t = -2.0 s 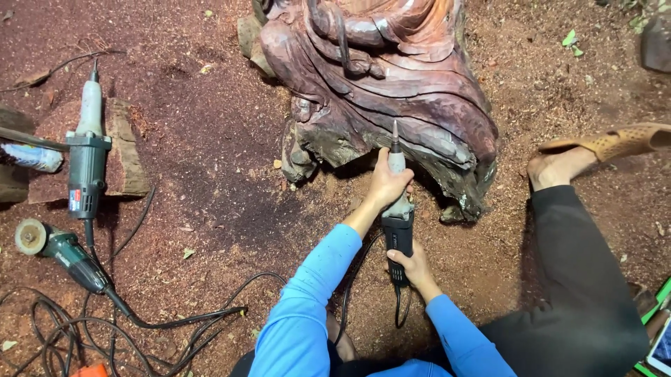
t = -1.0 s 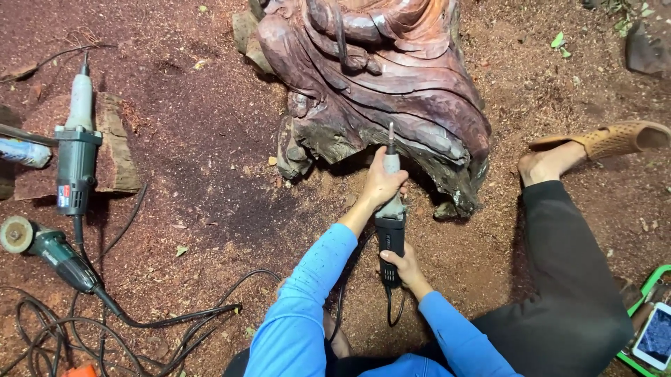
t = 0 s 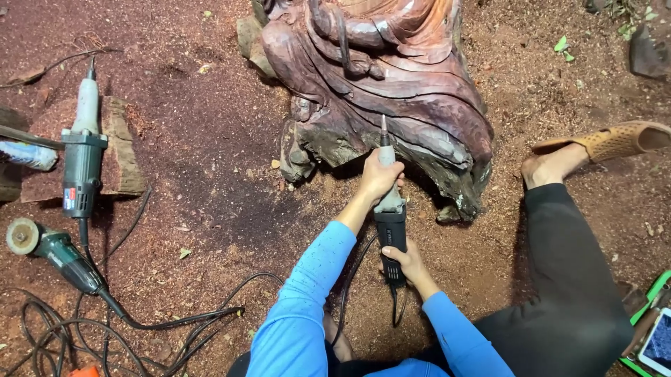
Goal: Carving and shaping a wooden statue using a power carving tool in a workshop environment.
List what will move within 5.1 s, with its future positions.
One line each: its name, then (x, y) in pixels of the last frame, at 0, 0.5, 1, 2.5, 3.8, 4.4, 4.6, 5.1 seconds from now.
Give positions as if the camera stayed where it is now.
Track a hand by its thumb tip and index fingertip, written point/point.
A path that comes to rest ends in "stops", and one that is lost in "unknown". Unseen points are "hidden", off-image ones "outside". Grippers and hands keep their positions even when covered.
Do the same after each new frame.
black and grey die grinder: (390, 212) (392, 207) (403, 223) (395, 219) (403, 225) (396, 221) (395, 221) (408, 234)
left hand: (400, 167)/(395, 160) (395, 161)/(392, 161) (422, 178)/(405, 157) (405, 176)/(404, 171) (420, 180)/(415, 168) (412, 177)/(410, 165) (407, 176)/(408, 166) (433, 191)/(424, 172)
right hand: (380, 250)/(385, 247) (391, 248)/(397, 244) (391, 265)/(394, 258) (384, 259)/(389, 255) (393, 267)/(392, 260) (387, 264)/(389, 259) (388, 262)/(392, 259) (393, 273)/(390, 267)

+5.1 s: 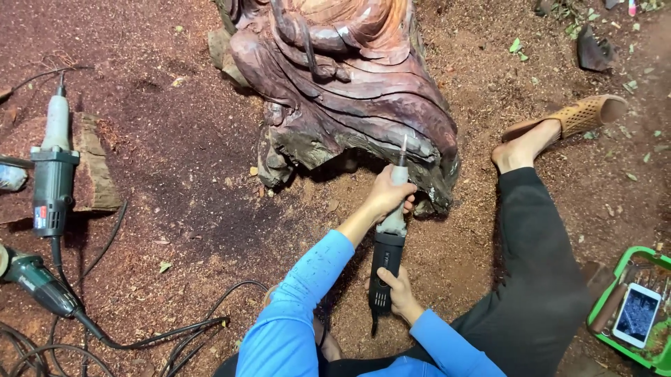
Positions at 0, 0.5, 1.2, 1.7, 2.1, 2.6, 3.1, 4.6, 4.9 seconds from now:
black and grey die grinder: (391, 232) (387, 229) (382, 225) (381, 222) (379, 218) stops
left hand: (412, 188)/(403, 171) (404, 186)/(403, 177) (395, 182)/(394, 171) (394, 181)/(393, 167) (390, 179)/(391, 165) (385, 175)/(387, 166) (382, 172)/(383, 165) (393, 172)/(392, 167) (388, 171)/(389, 170)
right hand: (378, 272)/(376, 266) (376, 267)/(374, 263) (370, 264)/(375, 261) (368, 260)/(371, 256) (367, 257)/(372, 252) (372, 252)/(377, 248) (373, 251)/(378, 247) (378, 259)/(375, 255) (366, 257)/(369, 254)

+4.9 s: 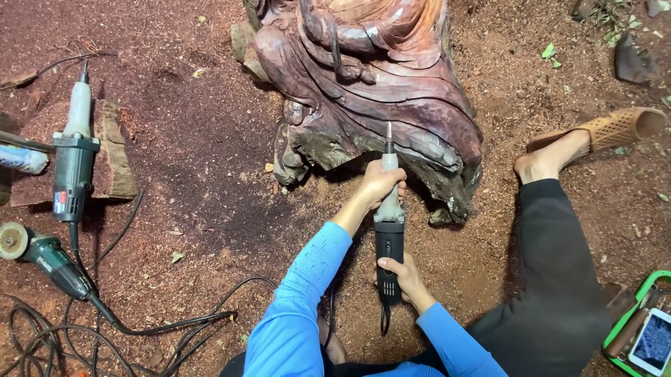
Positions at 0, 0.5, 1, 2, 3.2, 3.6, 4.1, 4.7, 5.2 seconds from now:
black and grey die grinder: (389, 221) (385, 219) (384, 217) (399, 231) (397, 235) (396, 233) (394, 231) (397, 236) (392, 229)
left hand: (402, 176)/(403, 175) (396, 173)/(395, 171) (390, 171)/(389, 166) (420, 187)/(411, 172) (420, 189)/(414, 177) (415, 187)/(413, 181) (409, 187)/(408, 179) (417, 194)/(402, 173) (407, 187)/(407, 172)
right hand: (374, 263)/(377, 260) (376, 259)/(381, 259) (380, 256)/(385, 253) (386, 274)/(385, 266) (383, 276)/(380, 266) (385, 275)/(381, 263) (379, 271)/(381, 267) (378, 274)/(379, 266) (376, 267)/(380, 262)

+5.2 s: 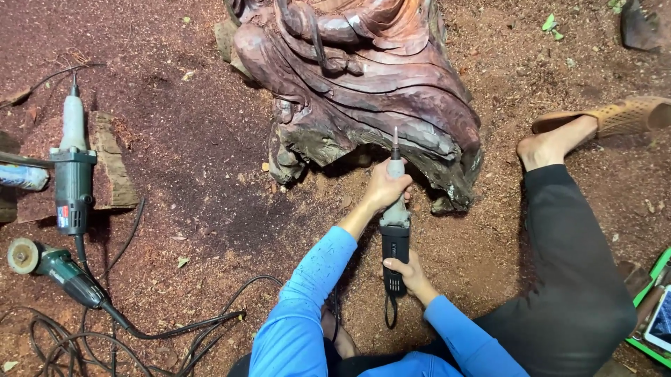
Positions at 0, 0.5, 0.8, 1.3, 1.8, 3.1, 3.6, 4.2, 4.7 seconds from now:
left hand: (408, 180)/(407, 164) (414, 184)/(409, 167) (409, 182)/(410, 169) (402, 179)/(404, 164) (416, 176)/(416, 168) (404, 175)/(404, 165) (423, 178)/(420, 173) (414, 173)/(414, 174) (410, 171)/(409, 171)

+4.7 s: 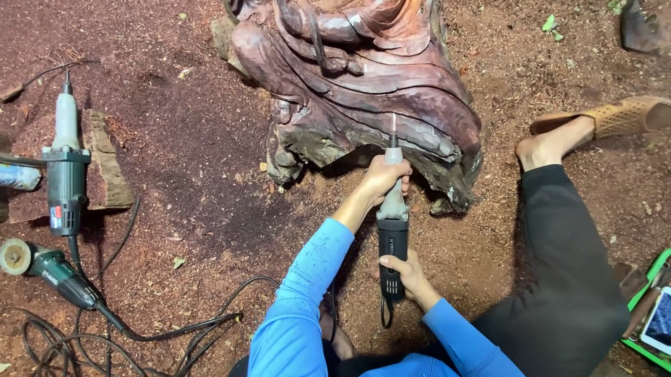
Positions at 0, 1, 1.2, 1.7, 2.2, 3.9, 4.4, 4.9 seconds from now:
left hand: (408, 170)/(408, 171) (401, 171)/(407, 166) (396, 167)/(399, 161) (392, 161)/(390, 158) (394, 165)/(392, 160) outside outside (236, 284)/(238, 279)

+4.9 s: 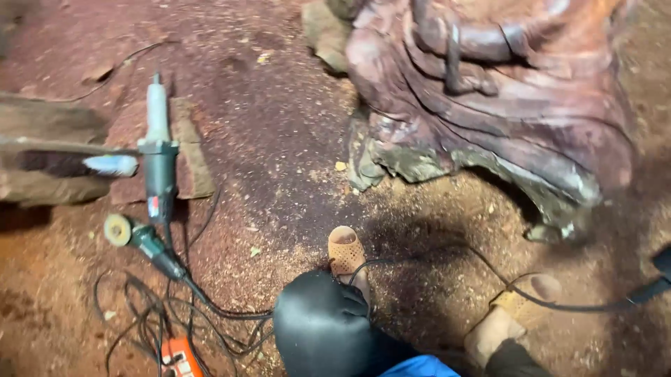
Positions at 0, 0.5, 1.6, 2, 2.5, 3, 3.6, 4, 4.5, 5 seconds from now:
black and grey die grinder: hidden (565, 243) (430, 246) (434, 237) (434, 244) (435, 246) (432, 251) (433, 253) (435, 242) (438, 235)
left hand: (287, 289)/(287, 281) (351, 241)/(340, 240) (457, 197)/(456, 190) (448, 187)/(454, 188) (458, 196)/(455, 196) (458, 195)/(454, 196) (454, 203)/(448, 199) (451, 207)/(450, 202) (468, 207)/(457, 199) (453, 193)/(449, 197)

